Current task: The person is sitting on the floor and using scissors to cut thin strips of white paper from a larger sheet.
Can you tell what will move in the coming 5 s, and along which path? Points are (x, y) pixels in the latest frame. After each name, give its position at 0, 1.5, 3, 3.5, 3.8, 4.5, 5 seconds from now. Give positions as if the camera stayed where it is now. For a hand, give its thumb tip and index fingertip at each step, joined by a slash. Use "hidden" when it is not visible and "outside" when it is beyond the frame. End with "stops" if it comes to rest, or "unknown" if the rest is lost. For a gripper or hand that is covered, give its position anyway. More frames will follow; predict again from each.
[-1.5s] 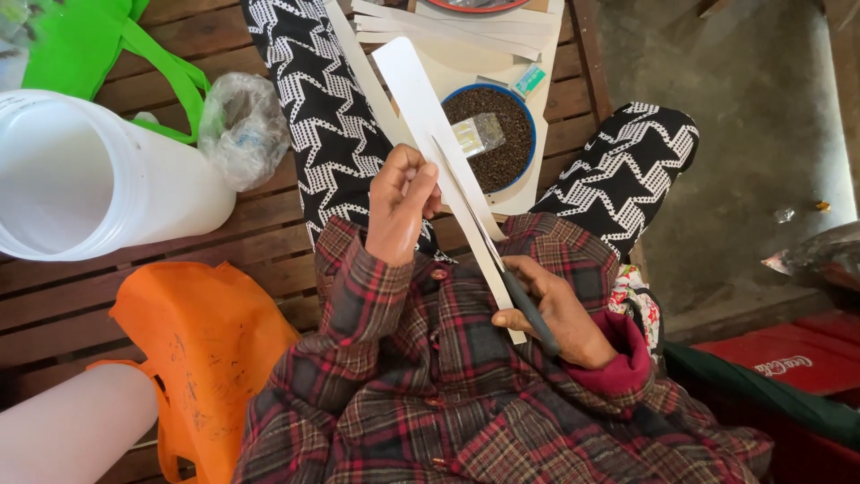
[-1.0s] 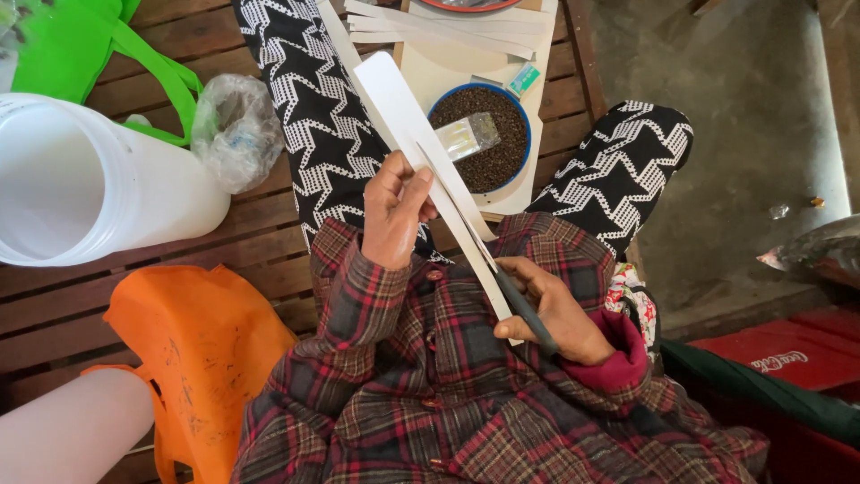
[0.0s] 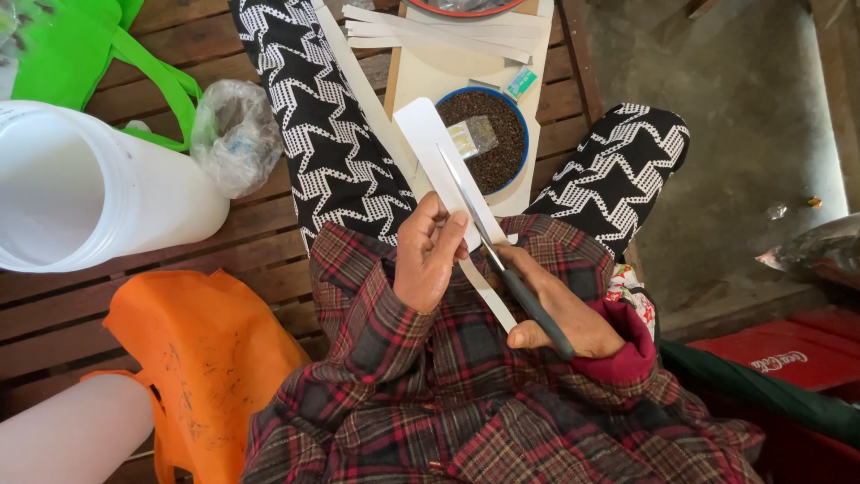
left hand: (463, 212)/(467, 224) (458, 215)/(462, 222) (459, 217)/(466, 220) (460, 217)/(468, 219) (438, 199)/(443, 204) (431, 182)/(441, 187) (461, 208)/(463, 228)
right hand: (504, 339)/(485, 249) (482, 334)/(482, 264) (481, 326)/(483, 267) (482, 321)/(483, 269) (482, 319)/(483, 269) (485, 334)/(484, 262) (489, 333)/(479, 249)

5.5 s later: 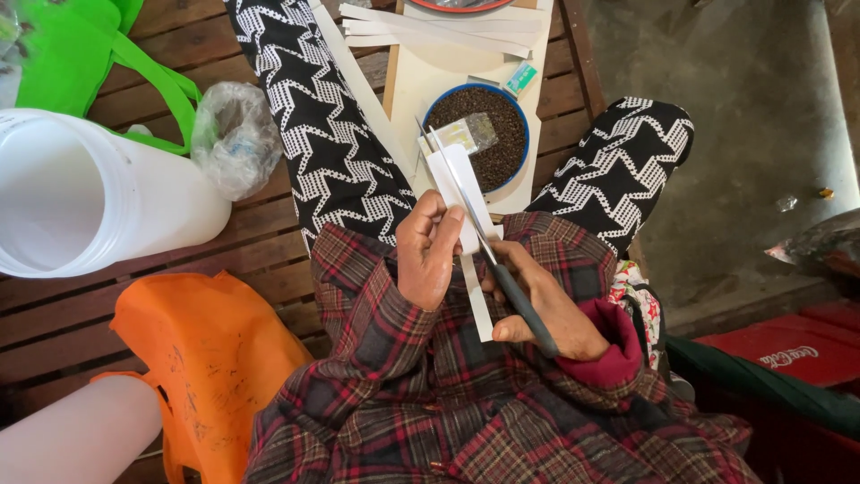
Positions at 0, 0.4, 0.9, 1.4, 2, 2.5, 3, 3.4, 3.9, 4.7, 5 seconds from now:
black-handled scissors: (490, 257) (490, 255) (491, 255) (493, 251) (489, 253) (486, 254) (486, 251) (492, 248) (492, 248) (495, 235) (502, 229)
left hand: (457, 210)/(460, 231) (458, 210)/(458, 231) (449, 204)/(463, 223) (449, 205)/(466, 216) (447, 205)/(464, 211) (445, 207)/(462, 215) (447, 207)/(458, 209) (455, 219)/(470, 218) (457, 218)/(472, 214) (469, 223)/(481, 221) (478, 227)/(496, 224)
right hand: (487, 338)/(480, 251) (493, 336)/(481, 256) (490, 342)/(480, 258) (485, 338)/(478, 258) (479, 336)/(477, 264) (477, 332)/(478, 266) (474, 327)/(476, 265) (474, 326)/(475, 265) (474, 324)/(473, 265) (486, 317)/(478, 261) (498, 313)/(480, 251)

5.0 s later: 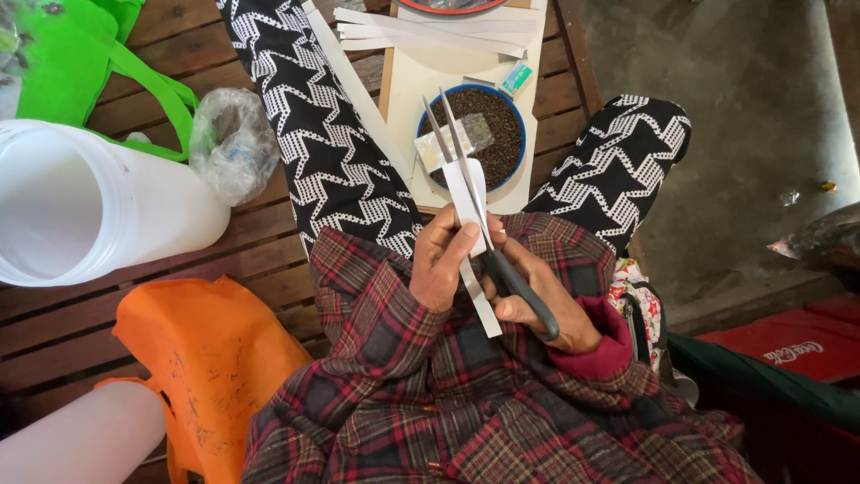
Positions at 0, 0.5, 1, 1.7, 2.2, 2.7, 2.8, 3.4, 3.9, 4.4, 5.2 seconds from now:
black-handled scissors: (485, 233) (482, 231) (517, 205) (478, 128) (461, 137) stops
white paper strip, split lengthwise: (470, 223) (470, 222) (413, 183) (351, 106) (342, 78) (373, 62) (373, 61) (424, 51) (420, 35) stops
wide white paper strip: (357, 93) (357, 93) (357, 93) (357, 93) (357, 93) (357, 93) (357, 93) (357, 93) (342, 94) (345, 103) (382, 143)
left hand: (473, 226)/(492, 222) (473, 226)/(487, 220) (378, 141)/(350, 126) (319, 100)/(309, 84) (314, 86)/(305, 72) (367, 82)/(356, 74) (350, 80)/(339, 73) (355, 69)/(349, 71) (377, 107)/(349, 81) (350, 103)/(342, 83) (385, 164)/(382, 155)
right hand: (494, 312)/(477, 250) (484, 312)/(478, 253) (505, 268)/(514, 222) (481, 169)/(496, 134) (515, 160)/(513, 147) (425, 135)/(428, 131) (453, 126)/(455, 120) (518, 88)/(524, 78) (428, 162)/(425, 149) (438, 175)/(433, 163) (401, 209)/(410, 152)

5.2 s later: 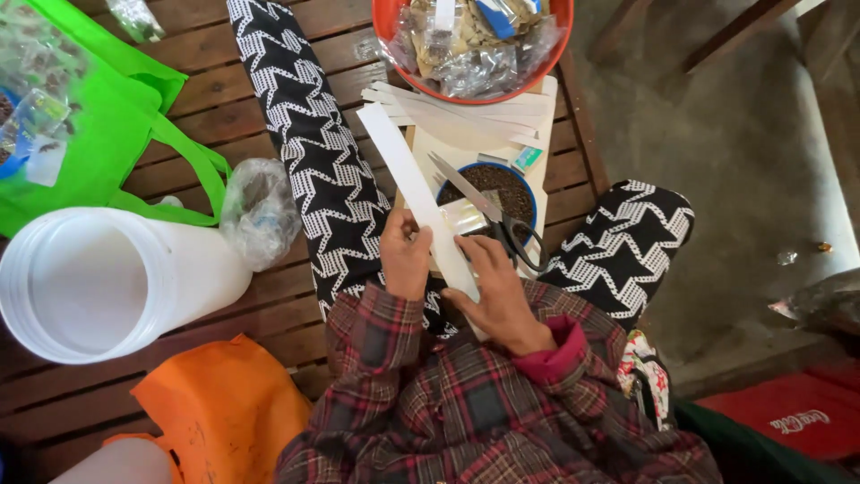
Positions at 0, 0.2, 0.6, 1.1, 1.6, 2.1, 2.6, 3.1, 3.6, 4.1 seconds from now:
wide white paper strip: (425, 215) (437, 252) (463, 318) (465, 307) (461, 304) (468, 319) (469, 318) (429, 303) (427, 300) (428, 292)
wide white paper strip: hidden hidden hidden (454, 230) (452, 225) (454, 230) (454, 230) (416, 221) stops
left hand: (424, 230)/(422, 222) (435, 236)/(433, 230) (456, 238)/(435, 222) (450, 219)/(444, 224) (444, 225)/(440, 214) (433, 217)/(425, 221) (430, 218)/(418, 197) (393, 214)/(383, 199) (409, 218)/(398, 206) (399, 212)/(395, 200)
right hand: (442, 284)/(454, 233) (449, 287)/(459, 234) (470, 281)/(447, 263) (476, 266)/(458, 267) (475, 268)/(458, 260) (475, 267)/(456, 262) (473, 270)/(458, 264) (468, 282)/(456, 277) (469, 271)/(465, 279) (471, 267)/(482, 282)

